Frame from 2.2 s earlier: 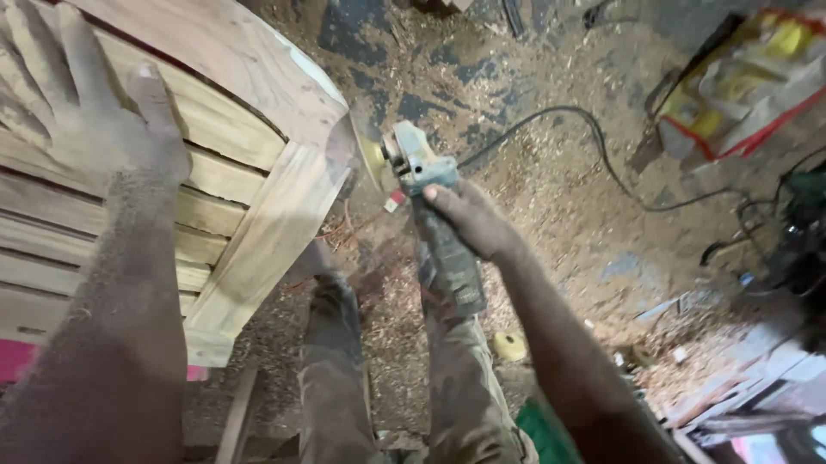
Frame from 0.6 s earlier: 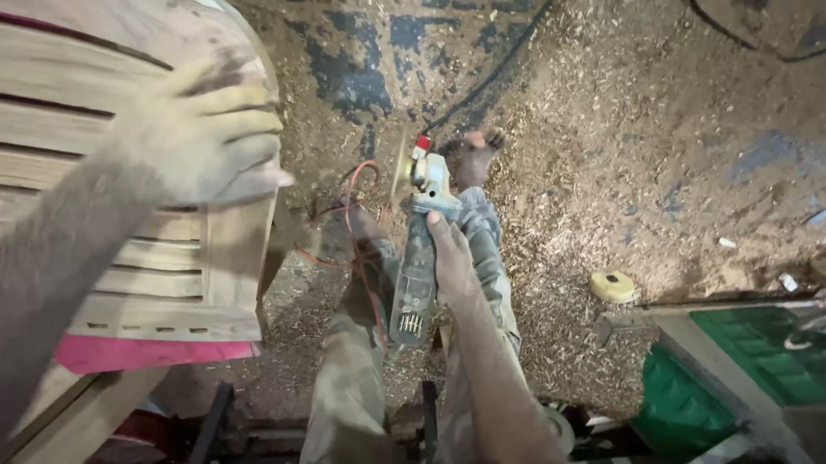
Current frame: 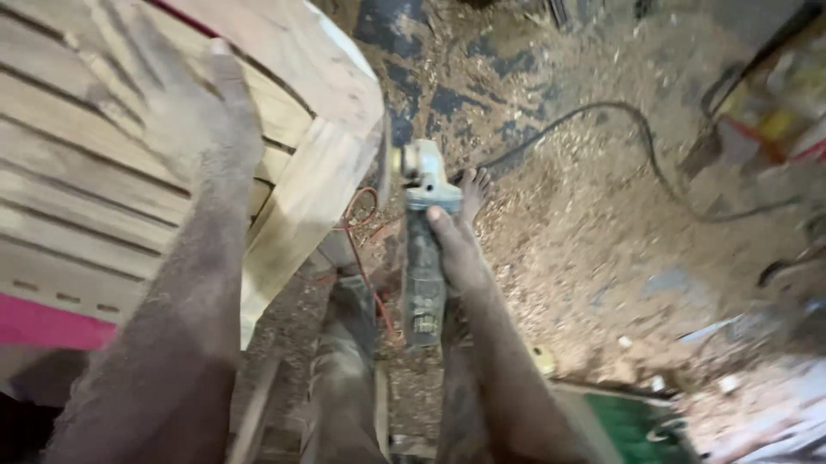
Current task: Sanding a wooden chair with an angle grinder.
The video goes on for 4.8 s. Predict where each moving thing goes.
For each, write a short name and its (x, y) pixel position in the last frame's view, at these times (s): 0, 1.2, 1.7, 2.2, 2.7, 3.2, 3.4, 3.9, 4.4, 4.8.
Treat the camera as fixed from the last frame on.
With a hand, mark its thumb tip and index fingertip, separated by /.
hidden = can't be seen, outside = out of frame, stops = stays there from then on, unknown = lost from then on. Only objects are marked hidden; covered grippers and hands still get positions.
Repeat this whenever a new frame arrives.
grey angle grinder with sanding disc: (423, 232) (423, 141) (429, 156) (436, 185) (421, 243) (433, 171) (417, 134) (432, 188) (414, 258) (449, 173)
left hand: (217, 41)/(122, 10) (191, 89)/(120, 65) (189, 91)/(123, 69) (203, 92)/(130, 72) (197, 99)/(130, 78) (198, 101)/(127, 78) (190, 101)/(116, 75) (202, 107)/(125, 81) (205, 107)/(132, 81) (208, 98)/(139, 74)
right hand: (435, 210)/(416, 217) (413, 113)/(421, 143) (415, 127)/(424, 150) (431, 161)/(426, 182) (430, 212)/(415, 222) (426, 147)/(427, 164) (395, 109)/(408, 133) (426, 168)/(425, 181) (424, 229)/(410, 235) (442, 150)/(438, 160)

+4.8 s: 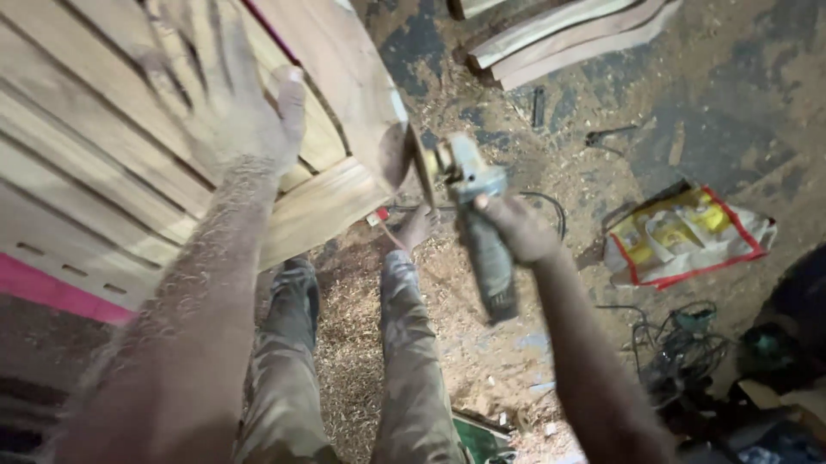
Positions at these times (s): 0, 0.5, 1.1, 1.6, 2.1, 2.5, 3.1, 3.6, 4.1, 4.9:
grey angle grinder with sanding disc: (475, 217) (507, 173) (468, 323) (474, 328) (418, 304) (393, 274) (491, 219) (523, 138) (547, 296) (457, 399)
slatted wooden chair panel: (174, 116) (174, 116) (174, 116) (174, 116) (174, 116) (174, 116) (174, 116) (174, 116) (188, 104) outside
left hand: (284, 63)/(215, 5) (263, 59)/outside (345, 138)/(340, 100) (270, 229)/(275, 189) (239, 83)/(197, 20) (270, 104)/(230, 50) (272, 115)/(235, 65) (267, 114)/(231, 67) outside (306, 98)/outside
right hand: (485, 197)/(462, 199) (516, 167)/(478, 161) (494, 318)/(457, 309) (500, 327)/(461, 311) (436, 294)/(412, 285) (418, 261)/(381, 260) (503, 204)/(477, 213) (532, 115)/(503, 137) (569, 289)/(535, 280) (487, 410)/(454, 381)

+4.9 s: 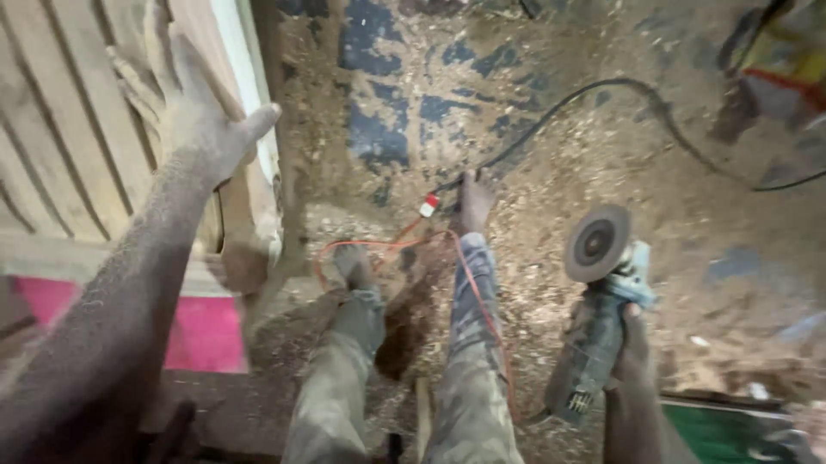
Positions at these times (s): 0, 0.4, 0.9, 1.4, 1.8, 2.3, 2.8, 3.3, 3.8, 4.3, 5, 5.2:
grey angle grinder with sanding disc: (598, 312) (561, 307) (541, 349) (473, 316) (392, 272) (402, 240) (395, 250) (392, 233) (395, 205) (396, 251) (397, 213) (397, 201)
slatted wooden chair panel: (110, 129) (118, 87) (131, 60) (134, 93) (145, 112) (159, 109) stops
left hand: (272, 115)/(172, 33) (273, 264)/(274, 228) (295, 170)/(236, 108) (313, 89)/(245, 26) (227, 34)/outside (229, 39)/(187, 0) (224, 41)/(181, 2) (227, 39)/(183, 0) (230, 39)/outside (241, 35)/outside stops
right hand: (636, 306)/(585, 296) (594, 305)/(561, 289) (566, 353)/(525, 330) (494, 308)/(463, 300) (409, 253)/(383, 258) (410, 215)/(392, 229) (400, 223)/(387, 235) (398, 203)/(384, 213) (401, 180)/(384, 194) (397, 225)/(384, 232) (396, 192)/(390, 189) (394, 179)/(387, 179)

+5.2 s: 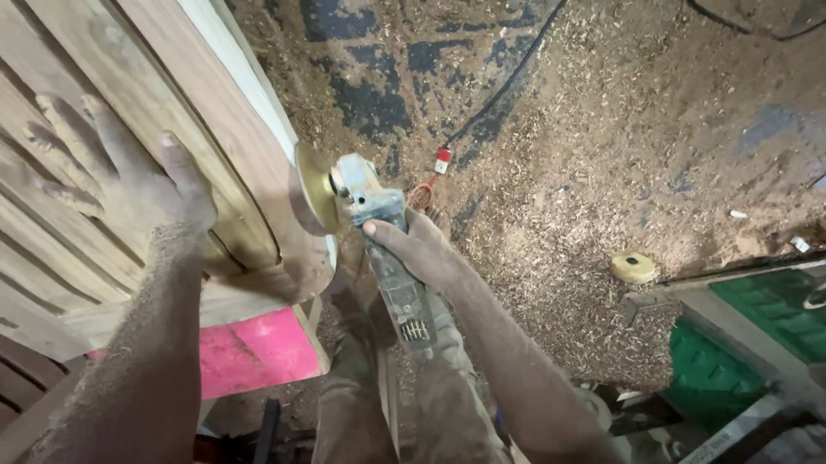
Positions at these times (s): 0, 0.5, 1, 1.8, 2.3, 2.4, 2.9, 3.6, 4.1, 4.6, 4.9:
grey angle grinder with sanding disc: (379, 241) (383, 264) (385, 266) (375, 220) (393, 290) (391, 295) (368, 179) (379, 193) (396, 254) (405, 313) (405, 271)
left hand: (156, 134)/(84, 96) (157, 137)/(83, 101) (162, 145)/(95, 110) (161, 136)/(90, 100) (150, 141)/(79, 107) (153, 144)/(86, 106) (183, 153)/(118, 120) (190, 143)/(118, 107) (184, 144)/(113, 108) (187, 141)/(121, 110) (200, 141)/(130, 103)
right hand: (368, 226)/(363, 216) (370, 250)/(372, 235) (368, 250)/(373, 238) (360, 210)/(367, 200) (377, 275)/(382, 262) (378, 278)/(382, 258) (347, 150)/(355, 155) (364, 168)/(361, 176) (382, 231)/(379, 232) (396, 292)/(389, 289) (395, 250)/(391, 261)

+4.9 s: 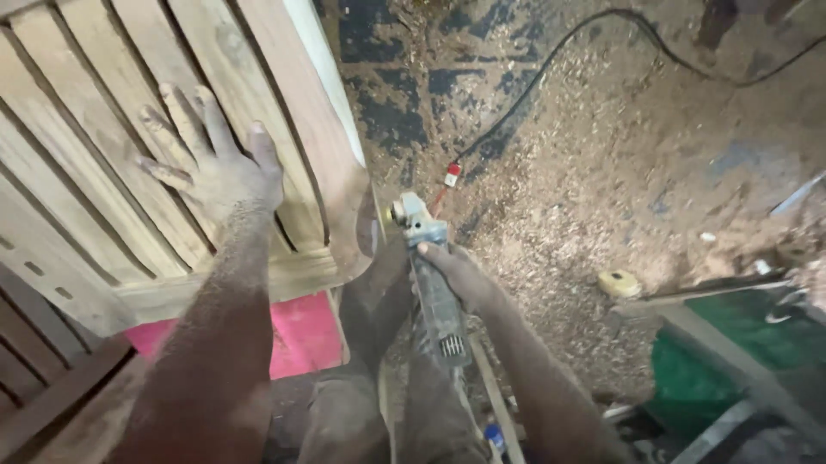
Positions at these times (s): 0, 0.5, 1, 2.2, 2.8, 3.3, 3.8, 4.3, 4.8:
grey angle grinder with sanding disc: (429, 268) (416, 159) (424, 163) (428, 397) (459, 394) (481, 366) (520, 313) (517, 328) (515, 311)
slatted wooden chair panel: (161, 148) (161, 148) (161, 148) (154, 156) (163, 120) (119, 105) (88, 226) (72, 171) (115, 159)
left hand: (257, 128)/(199, 90) (259, 128)/(206, 90) (265, 128)/(212, 91) (289, 129)/(310, 124) (283, 291)/(302, 277) (175, 264)/(131, 203) (268, 298)/(214, 295) (273, 176)/(200, 175) (258, 46)/outside
right hand: (422, 246)/(415, 260) (406, 128)/(400, 141) (415, 129)/(405, 147) (440, 379)/(425, 377) (477, 376)/(456, 375) (503, 348)/(474, 348) (546, 299)/(516, 295) (542, 314)/(503, 307) (536, 295)/(498, 301)

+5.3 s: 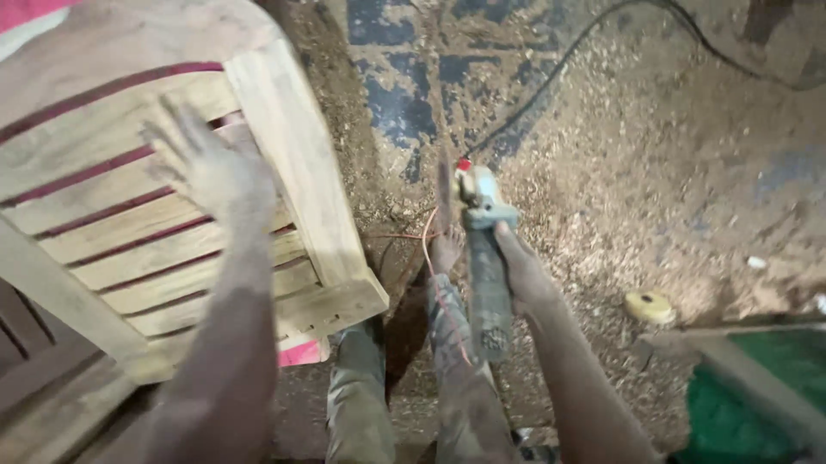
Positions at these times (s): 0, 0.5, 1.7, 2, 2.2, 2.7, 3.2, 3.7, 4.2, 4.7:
grey angle grinder with sanding disc: (484, 251) (417, 156) (424, 194) (390, 163) (391, 158) (395, 147) (412, 181) (417, 208) (423, 253) (412, 106)
slatted wooden chair panel: (161, 193) (191, 194) stops
left hand: (241, 115)/(189, 94) (257, 120)/(199, 95) (244, 121)/(188, 95) (237, 130)/(185, 104) (241, 128)/(190, 104) (244, 132)/(194, 109) (240, 129)/(190, 103) (240, 131)/(190, 102) (240, 123)/(188, 99) (255, 122)/(206, 101)
right hand: (500, 229)/(479, 238) (423, 116)/(405, 143) (419, 170)/(413, 170) (388, 146)/(393, 139) (384, 146)/(396, 144) (387, 132)/(394, 130) (400, 164)/(418, 156) (406, 194)/(420, 180) (415, 237)/(426, 224) (404, 81)/(399, 96)

